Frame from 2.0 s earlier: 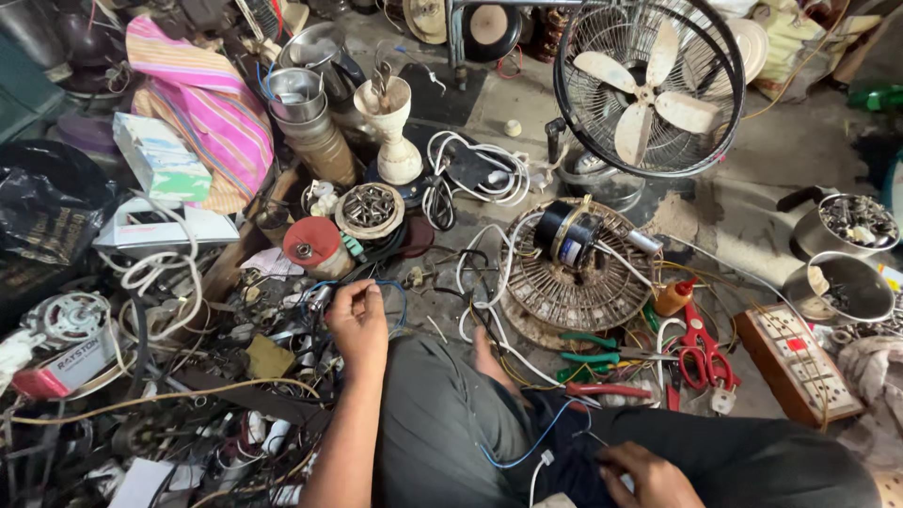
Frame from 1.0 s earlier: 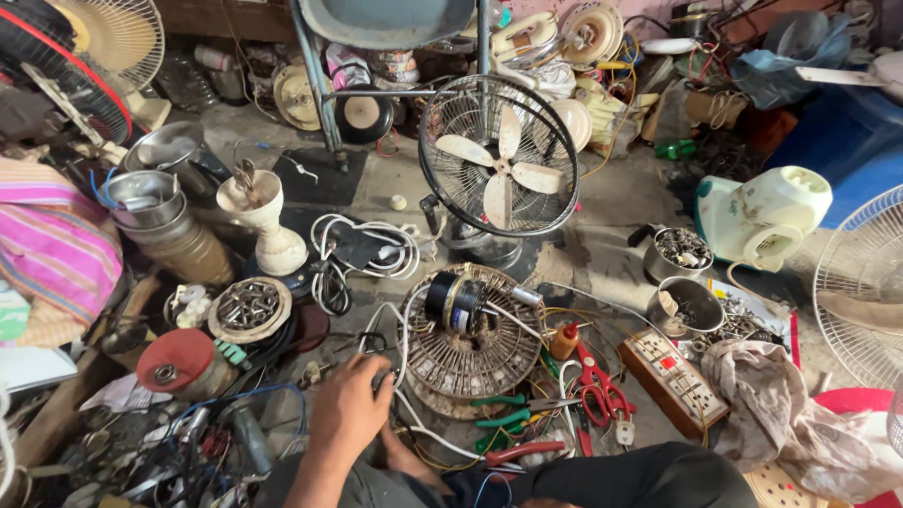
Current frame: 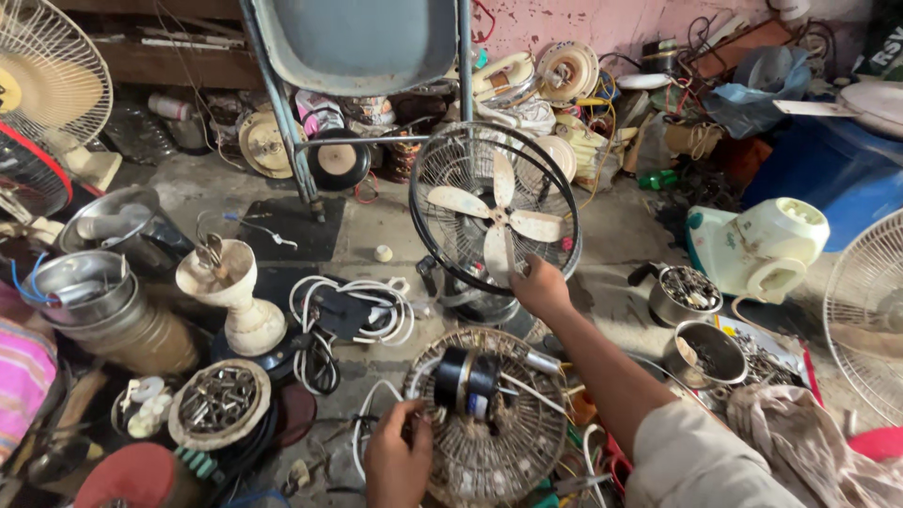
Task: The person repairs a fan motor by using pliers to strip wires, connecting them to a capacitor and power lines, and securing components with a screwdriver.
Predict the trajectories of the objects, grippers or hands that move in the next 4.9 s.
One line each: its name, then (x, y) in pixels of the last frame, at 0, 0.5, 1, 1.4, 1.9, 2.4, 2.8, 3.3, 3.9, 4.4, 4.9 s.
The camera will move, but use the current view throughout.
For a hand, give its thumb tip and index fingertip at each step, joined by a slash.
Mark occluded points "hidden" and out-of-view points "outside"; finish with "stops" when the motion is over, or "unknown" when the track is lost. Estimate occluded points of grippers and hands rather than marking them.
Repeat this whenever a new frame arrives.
cream four-blade fan propeller: (501, 217) (565, 210) (714, 341) (682, 339) (683, 353) (638, 362) (624, 378) (621, 394) (623, 388) (627, 391) (619, 399)
left hand: (426, 419)/(421, 405) (430, 420)/(426, 412) (423, 418)/(419, 409) (418, 424)/(412, 414) (416, 425)/(410, 416) (416, 426)/(401, 406) (258, 416)/(249, 412) (358, 437)/(362, 430) (396, 424)/(392, 418) (383, 409)/(382, 402) (416, 404)/(417, 401)
right hand: (513, 276)/(527, 261) (586, 279)/(583, 273) (711, 418)/(709, 407) (693, 406)/(691, 400) (699, 413)/(698, 406) (667, 411)/(670, 404) (656, 415)/(660, 401) (656, 416)/(656, 407) (645, 415)/(642, 404) (647, 418)/(638, 405) (577, 443)/(567, 423)

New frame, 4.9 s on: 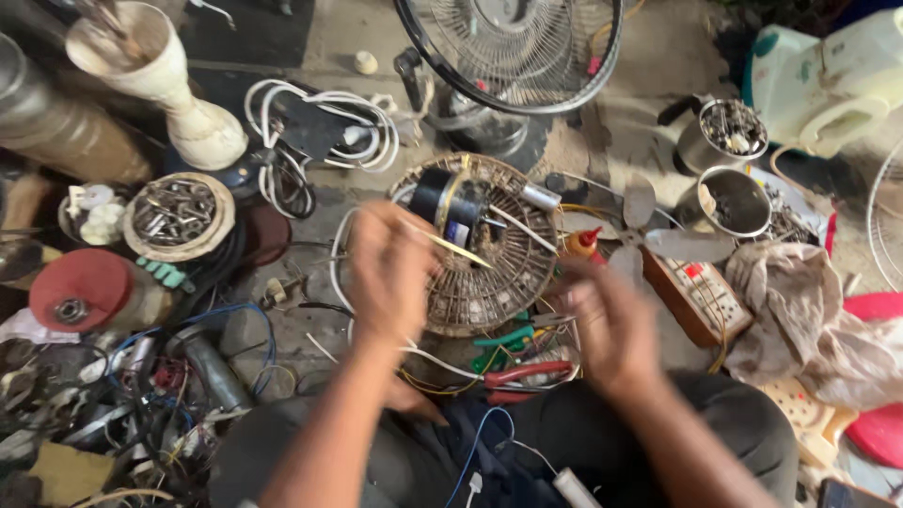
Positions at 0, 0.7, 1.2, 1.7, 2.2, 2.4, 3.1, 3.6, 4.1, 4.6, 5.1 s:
black fan motor with blue label: (449, 206) (449, 206) (462, 216) (460, 220) (463, 225) (459, 219) (458, 220) (459, 217) (472, 222) stops
thin metal shaft: (451, 247) (514, 309) (520, 245) (504, 238) (503, 242) (505, 242) (512, 240) (501, 234) hidden hidden hidden
left hand: (405, 231)/(408, 229) (502, 299)/(489, 300) (416, 232)/(422, 209) (423, 241)/(424, 209) (425, 247)/(425, 216) (425, 246)/(423, 213) (431, 246)/(421, 210) (429, 242)/(427, 215) (442, 246)/(434, 218) (445, 249)/(437, 218) (440, 251)/(429, 216)
right hand: (578, 288)/(571, 269) (533, 315)/(536, 311) (522, 254)/(522, 244) (507, 242)/(509, 232) (501, 242)/(506, 241) (500, 237)/(507, 237) (534, 233)/(539, 232) (499, 236)/(507, 233) (504, 235)/(512, 241) (511, 231)/(507, 248) (504, 236)/(505, 247)

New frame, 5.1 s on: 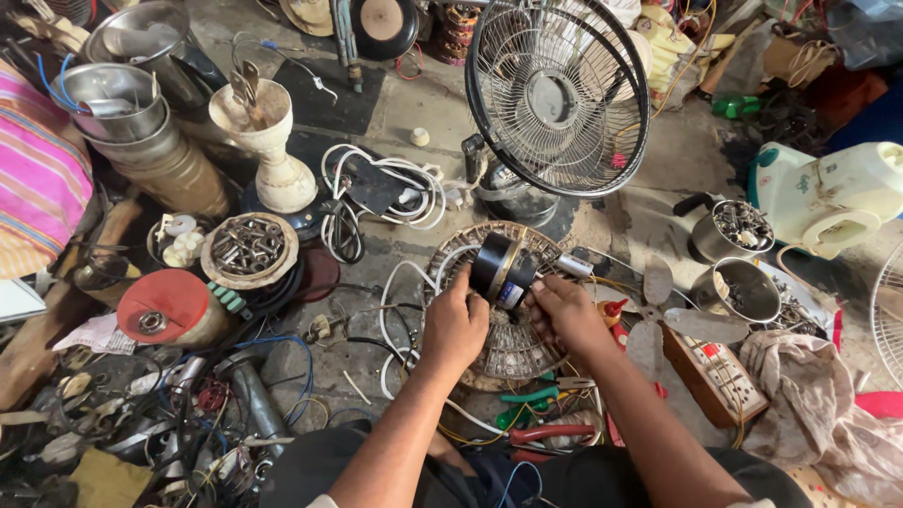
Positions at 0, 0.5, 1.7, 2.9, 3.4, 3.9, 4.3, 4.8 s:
green-handled pliers: (533, 391) (533, 391) (533, 391) (533, 391) (568, 407) (656, 430) (534, 492) (546, 335)
left hand: (477, 294)/(468, 262) (475, 298)/(464, 264) (463, 249)/(461, 252) (472, 248)/(466, 251) (469, 246)/(460, 242) (474, 249)/(470, 247) (478, 257)/(479, 262) (475, 253)/(477, 253)
right hand: (534, 286)/(533, 297) (531, 285)/(536, 291) (578, 390)/(574, 360) (621, 407)/(619, 394) (568, 434)/(586, 422) (696, 377)/(680, 383) (567, 449)/(560, 452) (502, 360)/(512, 353)

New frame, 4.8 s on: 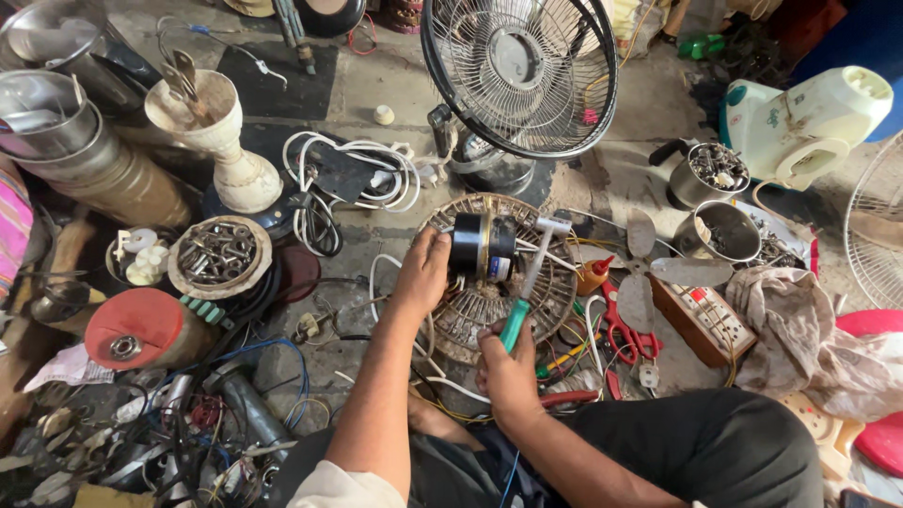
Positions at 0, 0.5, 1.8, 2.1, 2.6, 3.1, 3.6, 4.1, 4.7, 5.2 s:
black fan motor with blue label: (483, 247) (479, 248) (486, 246) (476, 246) (479, 249) (483, 250) (480, 247) (484, 244) (488, 264) (498, 268)
green-handled pliers: (519, 310) (517, 305) (510, 300) (503, 299) (507, 305) (537, 290) (527, 288) stops
left hand: (442, 234)/(445, 233) (445, 241)/(442, 248) (449, 243)/(445, 243) (444, 242)/(440, 241) (444, 247)/(441, 249) (427, 244)/(429, 229) (515, 270)/(449, 240) (505, 270)/(459, 212) (498, 297)/(482, 236) (462, 284)/(475, 241)
right hand: (482, 338)/(491, 330) (493, 336)/(502, 324) (489, 321)/(499, 317) (489, 324)/(493, 318) (485, 331)/(492, 326) (538, 315)/(569, 279) (560, 273)/(546, 274) (521, 271)/(516, 285) (531, 294)/(541, 274) (525, 256)/(530, 257)

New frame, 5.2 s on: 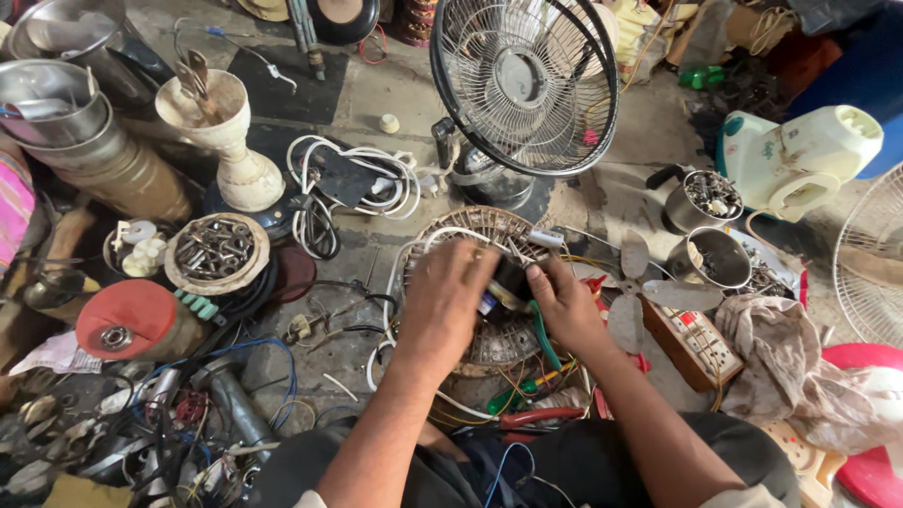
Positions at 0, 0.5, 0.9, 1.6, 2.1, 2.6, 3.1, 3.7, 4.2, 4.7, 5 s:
black fan motor with blue label: (504, 282) (484, 277) (492, 283) (486, 277) stops
red-handled pliers: (540, 416) (540, 416) (540, 416) (540, 416) (540, 416) (540, 416) (540, 416) (540, 416) (540, 416) (521, 420) (529, 408)
left hand: (468, 296)/(483, 255) (494, 281)/(466, 249) (488, 268)/(473, 242) (492, 267)/(457, 245) stops
right hand: (531, 272)/(534, 273) (508, 300)/(518, 312) (552, 344)/(542, 331) (521, 302)/(522, 289) (519, 302)/(521, 289) (517, 299)/(521, 290) (517, 296)/(522, 290) (578, 325)/(578, 317) (586, 385)/(583, 375) (536, 437)/(539, 421) (525, 438)/(534, 426)

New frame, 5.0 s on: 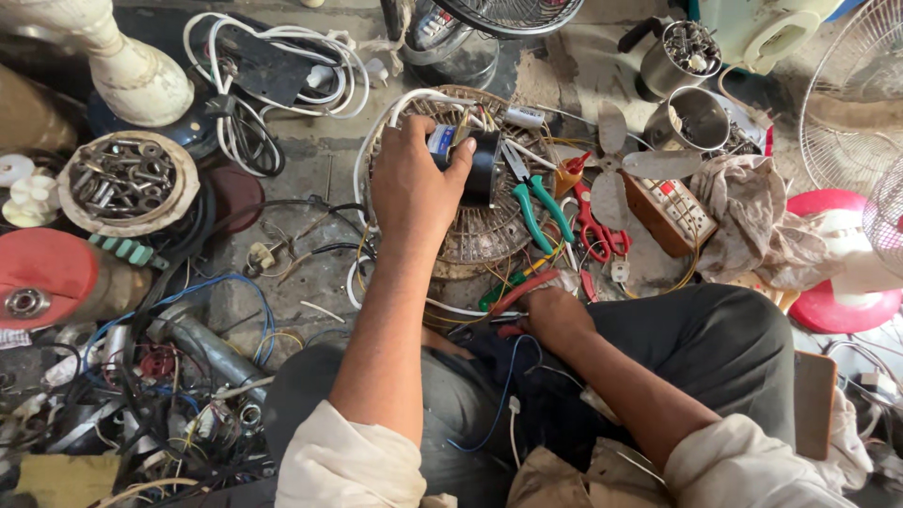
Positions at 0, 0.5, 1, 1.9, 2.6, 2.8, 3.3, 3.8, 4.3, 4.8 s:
red-handled pliers: (522, 294) (504, 300) (519, 294) stops
left hand: (471, 142)/(430, 129) (465, 154)/(423, 132) (465, 158)/(421, 133) (466, 160)/(422, 135) (467, 160)/(422, 137) (466, 157)/(423, 134) (466, 159)/(421, 136) (465, 159)/(421, 135) (467, 161)/(424, 137) (471, 182)/(431, 130)
right hand: (518, 323)/(524, 310) (522, 283)/(520, 281) (506, 186)/(508, 171) (498, 193)/(504, 179) (501, 185)/(506, 177) (499, 186)/(506, 178) (499, 191)/(506, 178) (501, 183)/(507, 177) (501, 169)/(502, 143) (470, 201)/(503, 126)

